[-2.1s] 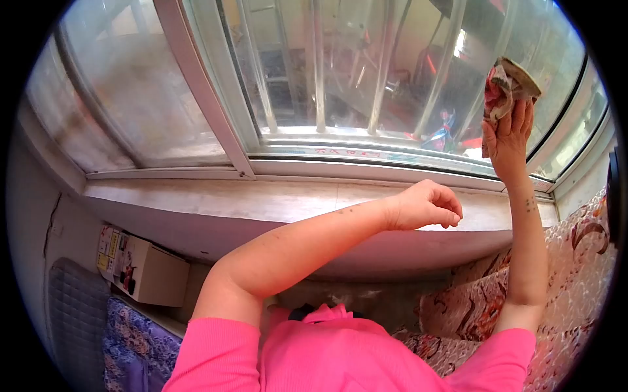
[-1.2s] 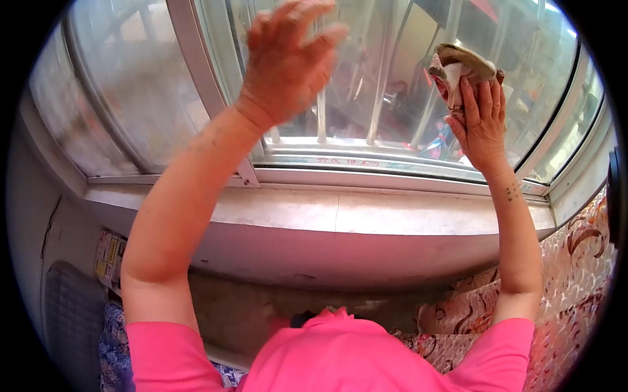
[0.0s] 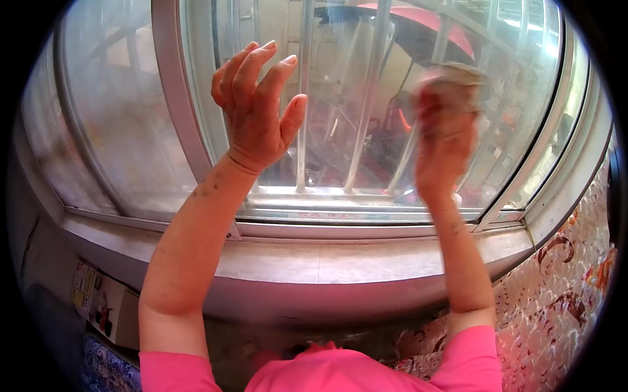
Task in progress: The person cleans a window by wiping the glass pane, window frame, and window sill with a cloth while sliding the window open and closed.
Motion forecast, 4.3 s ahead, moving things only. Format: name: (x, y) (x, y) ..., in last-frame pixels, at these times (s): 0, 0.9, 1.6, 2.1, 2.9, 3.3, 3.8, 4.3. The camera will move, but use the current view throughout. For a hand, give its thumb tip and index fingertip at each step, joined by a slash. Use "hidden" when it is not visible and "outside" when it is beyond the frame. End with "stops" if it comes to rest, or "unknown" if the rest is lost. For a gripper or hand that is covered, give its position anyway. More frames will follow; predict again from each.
beige and pink patterned cloth: (448, 98) outside (536, 102) (516, 78) outside hidden (302, 76) (487, 144)
left hand: (305, 96)/(294, 59) (158, 30)/outside (167, 69)/(170, 35) (178, 82)/(181, 45) (175, 79)/(170, 49) (176, 84)/(178, 48) (177, 77)/(165, 51) (186, 69)/(184, 39)
right hand: (423, 126)/(429, 97) outside (513, 110)/(535, 97) (499, 90)/(519, 72) outside unknown

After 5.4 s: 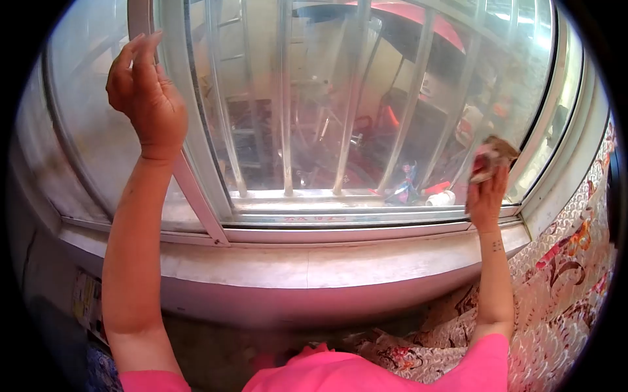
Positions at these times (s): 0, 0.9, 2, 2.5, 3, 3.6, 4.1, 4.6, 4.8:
beige and pink patterned cloth: (492, 163) (258, 196) (357, 119) (318, 162) (512, 129) (267, 187) (494, 66) (494, 20) (337, 34)
left hand: (158, 65)/(160, 31) (152, 65)/(151, 33) (159, 70)/(168, 43) (154, 71)/(170, 49) (161, 84)/(176, 62) (149, 71)/(169, 46) (142, 74)/(165, 43) (150, 81)/(169, 56) (149, 81)/(167, 53)
right hand: (473, 181)/(489, 160) (279, 212)/(253, 196) (351, 162)/(345, 125) (336, 186)/(317, 164) (490, 150)/(511, 133) (283, 206)/(257, 192) (477, 109)/(491, 79) (473, 47)/(485, 31) (334, 97)/(329, 43)

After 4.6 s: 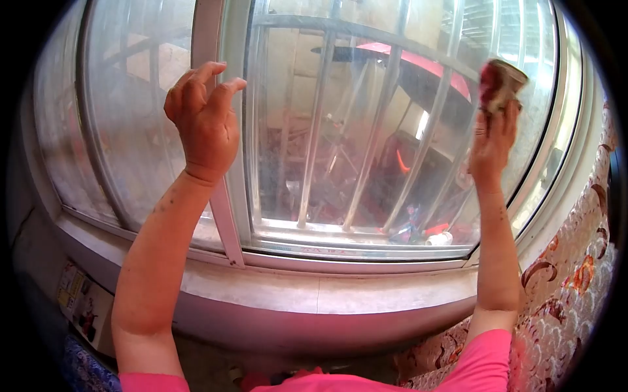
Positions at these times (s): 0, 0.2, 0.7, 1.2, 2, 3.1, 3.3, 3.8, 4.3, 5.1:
beige and pink patterned cloth: (499, 88) (382, 96) (357, 92) (540, 59) (393, 60) (527, 133) (536, 100) (482, 191) (541, 137) outside
left hand: (216, 98)/(241, 81) (215, 99)/(241, 78) (215, 90)/(243, 69) (218, 96)/(246, 74) (217, 87)/(224, 67) (220, 103)/(226, 83) (217, 103)/(223, 84) (220, 108)/(227, 94) (211, 118)/(219, 103) (209, 113)/(225, 93)
right hand: (480, 112)/(491, 98) (371, 147)/(376, 104) (373, 130)/(358, 97) (527, 66)/(534, 56) (405, 106)/(395, 69) (508, 145)/(525, 133) (516, 111)/(531, 103) (474, 210)/(482, 189) (526, 143)/(543, 132) outside

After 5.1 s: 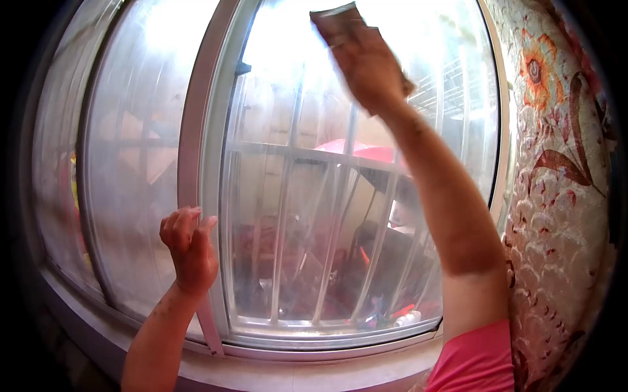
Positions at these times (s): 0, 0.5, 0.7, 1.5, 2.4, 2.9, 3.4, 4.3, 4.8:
beige and pink patterned cloth: (348, 39) (339, 231) (461, 172) (484, 202) (447, 311) (264, 365) (341, 370) (370, 343) (360, 219)
left hand: (196, 231)/(211, 218) (203, 227)/(218, 205) (204, 229)/(221, 207) (206, 227)/(220, 208) (222, 216)/(241, 203) (233, 218)/(258, 200) (215, 223)/(251, 204) (213, 220)/(240, 201) (218, 226)/(239, 205)
right hand: (334, 52)/(336, 32) (356, 251)/(339, 243) (457, 204)/(459, 181) (472, 220)/(483, 204) (427, 319)/(437, 315) (280, 376)/(264, 370) (349, 375)/(340, 371) (380, 348)/(375, 341) (382, 231)/(373, 221)

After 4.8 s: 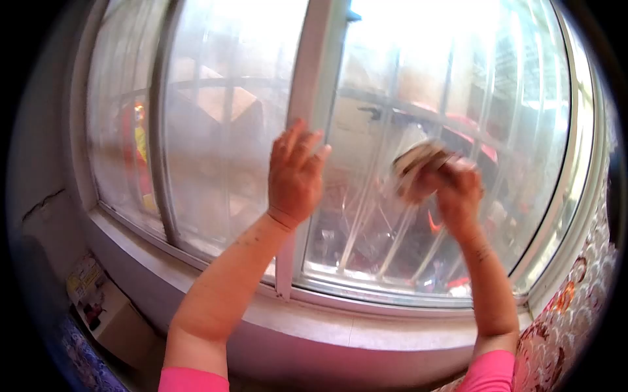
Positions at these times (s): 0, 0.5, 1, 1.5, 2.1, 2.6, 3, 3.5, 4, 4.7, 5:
beige and pink patterned cloth: (422, 171) outside outside outside (554, 136) outside outside (229, 105) (205, 182) (200, 29) (170, 152)
left hand: (308, 163)/(328, 147) (314, 166)/(325, 149) (324, 179)/(335, 149) (333, 196)/(338, 164) (332, 192)/(335, 161) (330, 192)/(334, 160) (186, 127)/(181, 105) (156, 124)/(151, 107) (153, 129)/(152, 113) (150, 129)/(144, 115) (140, 152)/(138, 141)
right hand: (438, 183)/(432, 173) (419, 10)/outside (435, 3)/outside outside (546, 120)/(556, 127) outside outside (256, 107)/(235, 103) (214, 196)/(204, 185) (194, 36)/(181, 27) (167, 170)/(156, 166)

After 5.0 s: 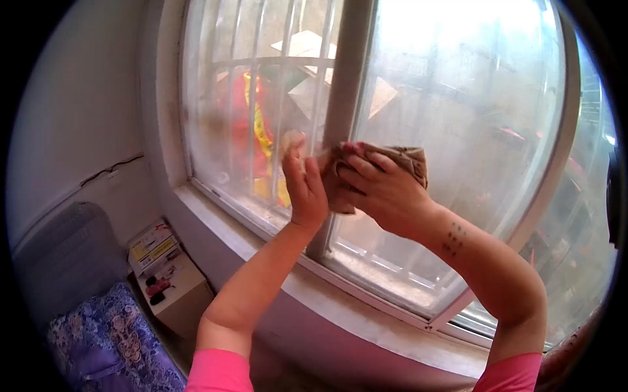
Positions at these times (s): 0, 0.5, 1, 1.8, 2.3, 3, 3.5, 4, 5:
beige and pink patterned cloth: (373, 174) (359, 30) (304, 158) (405, 273) (280, 206) (207, 173) (201, 166) (224, 84) (199, 117)
left hand: (311, 159)/(303, 139) (306, 198)/(305, 173) (250, 166)/(249, 146) (260, 163)/(257, 140) (233, 160)/(236, 144) (186, 136)/(188, 126) (185, 134)/(187, 124) (187, 127)/(186, 119) (185, 128)/(184, 124)
right hand: (366, 199)/(346, 189) (393, 42)/(369, 27) (317, 176)/(304, 160) (381, 270)/(404, 275) (280, 223)/(277, 208) (206, 182)/(204, 174) (201, 174)/(200, 164) (228, 91)/(222, 84) (204, 115)/(204, 111)

